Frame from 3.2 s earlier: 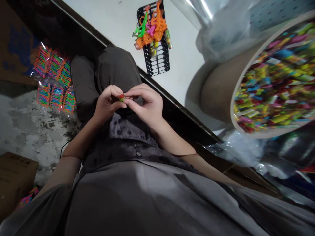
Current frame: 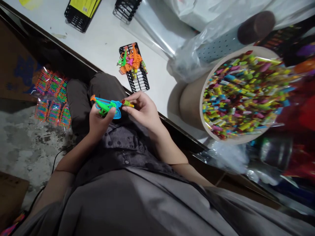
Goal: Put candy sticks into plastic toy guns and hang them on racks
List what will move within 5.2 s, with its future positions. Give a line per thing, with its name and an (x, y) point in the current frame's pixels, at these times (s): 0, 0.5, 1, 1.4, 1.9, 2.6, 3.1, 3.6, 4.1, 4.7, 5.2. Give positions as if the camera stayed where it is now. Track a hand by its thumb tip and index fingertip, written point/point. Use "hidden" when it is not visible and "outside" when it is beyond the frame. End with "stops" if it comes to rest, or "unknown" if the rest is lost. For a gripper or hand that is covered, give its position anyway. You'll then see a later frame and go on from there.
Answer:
blue and green toy gun: (109, 108) (109, 107) (110, 106) (110, 106) (112, 104) (129, 48) stops
yellow wrapped candy stick: (128, 104) (129, 104) (129, 106) (127, 106) (126, 105) (143, 61) stops
left hand: (115, 108)/(108, 107) (114, 109)/(107, 107) (117, 109)/(108, 107) (117, 108)/(110, 106) (117, 104)/(110, 103) (121, 101)/(127, 99) (121, 100)/(129, 98) (120, 100)/(129, 98) (122, 99)/(131, 99) stops
right hand: (122, 109)/(124, 102) (122, 110)/(125, 103) (122, 112)/(125, 105) (123, 113)/(123, 107) (122, 112)/(122, 108) (229, 49)/(221, 46) (233, 84)/(232, 80) (269, 60)/(260, 66) (212, 111)/(217, 111) (210, 110)/(211, 106) unknown

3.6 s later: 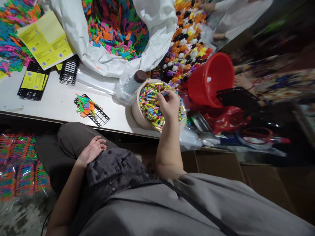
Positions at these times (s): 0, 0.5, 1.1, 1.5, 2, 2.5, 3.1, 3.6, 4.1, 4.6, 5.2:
pink and green toy gun: hidden hidden hidden hidden hidden hidden (101, 138) (89, 164) (87, 150) (94, 145) (89, 152)
blue and green toy gun: hidden hidden hidden hidden hidden hidden (108, 125) (99, 166) (95, 162) (91, 157) (94, 149)
yellow wrapped candy stick: hidden hidden hidden hidden hidden hidden hidden (105, 148) (104, 145) (112, 145) hidden
yellow wrapped candy stick: hidden hidden hidden hidden hidden hidden hidden (109, 149) (109, 145) (117, 145) hidden
left hand: (93, 143)/(100, 137) (94, 143)/(102, 137) (94, 143)/(102, 137) (95, 143)/(103, 138) (95, 143)/(106, 139) unknown
right hand: (158, 94)/(157, 96) (157, 122)/(159, 121) (156, 122)/(155, 119) unknown

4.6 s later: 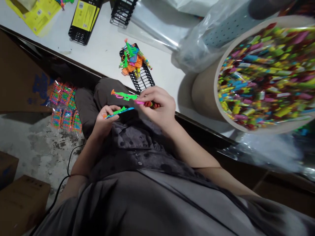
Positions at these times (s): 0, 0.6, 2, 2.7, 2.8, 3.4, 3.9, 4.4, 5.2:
pink and green toy gun: (127, 98) (118, 107) (117, 107) (121, 109) (123, 110) (112, 105) (113, 103) (115, 105) (113, 102)
blue and green toy gun: (120, 112) (124, 106) (122, 101) (130, 107) (132, 110) (119, 103) stops
yellow wrapped candy stick: (149, 104) hidden (129, 106) (134, 123) (132, 125) (126, 115) (126, 116) (128, 116) (123, 118)
yellow wrapped candy stick: (156, 106) hidden (139, 112) (152, 98) (144, 103) (134, 108) (134, 101) (132, 103) (127, 105)
left hand: (120, 117)/(109, 114) (113, 106)/(115, 100) (120, 107)/(117, 106) (124, 111)/(121, 112) (126, 114)/(120, 113) (114, 104)/(113, 105) (118, 105)/(109, 98) (119, 106)/(113, 98) (116, 105)/(112, 97)
right hand: (136, 103)/(135, 105) (126, 115)/(122, 117) (127, 110)/(123, 100) (134, 100)/(130, 95) (129, 105)/(127, 103) (122, 109)/(125, 109) (129, 105)/(125, 97) (131, 102)/(127, 99) (126, 106)/(123, 107)

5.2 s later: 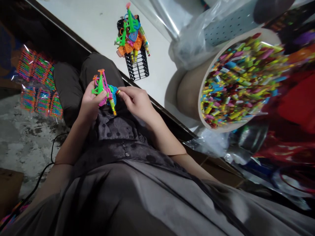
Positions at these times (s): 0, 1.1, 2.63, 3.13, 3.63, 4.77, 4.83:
pink and green toy gun: (103, 88) (104, 97) hidden hidden hidden (101, 95) (100, 94)
yellow wrapped candy stick: (113, 108) (121, 117) hidden hidden hidden (114, 115) (113, 114)
yellow wrapped candy stick: (120, 92) (126, 96) (137, 111) (137, 112) (139, 107) (120, 101) (119, 99)
left hand: (106, 92)/(103, 81) (108, 100)/(109, 93) unknown
right hand: (119, 94)/(114, 94) (128, 99)/(120, 94) (125, 114)/(119, 109) (125, 111)/(119, 108) (127, 109)/(121, 108) (113, 103)/(115, 107) (113, 102)/(117, 108)

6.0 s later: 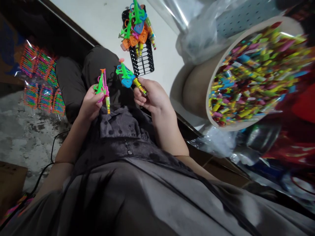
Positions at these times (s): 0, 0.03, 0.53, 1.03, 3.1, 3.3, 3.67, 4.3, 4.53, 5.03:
pink and green toy gun: (102, 86) (103, 85) (102, 82) (91, 77) outside outside outside outside outside outside
blue and green toy gun: (126, 75) (126, 74) (129, 69) outside outside (161, 3) outside outside outside outside
yellow wrapped candy stick: (108, 105) (106, 106) (105, 100) (97, 95) hidden hidden hidden hidden hidden hidden
yellow wrapped candy stick: (140, 87) (140, 86) (140, 85) (166, 4) hidden hidden hidden hidden hidden hidden
left hand: (105, 93)/(102, 87) (104, 93)/(102, 87) (107, 96)/(104, 84) (99, 87)/(101, 87) (120, 8)/(119, 3) (124, 11)/(121, 8) (127, 12)/(124, 7) (130, 16)/(127, 10) (127, 13)/(122, 5) (129, 15)/(129, 4)
right hand: (136, 71)/(139, 87) (137, 71)/(139, 86) (140, 69)/(137, 85) (155, 1)/outside (154, 11)/(152, 10) (149, 7)/(149, 8) (142, 11)/(142, 15) (139, 15)/(142, 14) (141, 14)/(142, 14) (141, 14)/(143, 16)

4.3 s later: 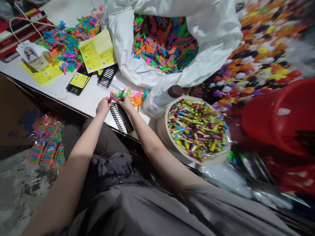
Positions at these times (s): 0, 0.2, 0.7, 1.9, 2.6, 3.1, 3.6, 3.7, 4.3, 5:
pink and green toy gun: (114, 98) (106, 96) (112, 97) (116, 97) (115, 97) (115, 96) (112, 95) (111, 97) (111, 96) (117, 101)
left hand: (112, 103)/(111, 101) (111, 102)/(108, 99) (112, 103)/(111, 99) (112, 103)/(112, 102) (112, 102)/(112, 102) (112, 102)/(110, 103) (111, 99)/(109, 99) (111, 99)/(111, 98) (112, 99)/(113, 94) (116, 104)/(117, 103)

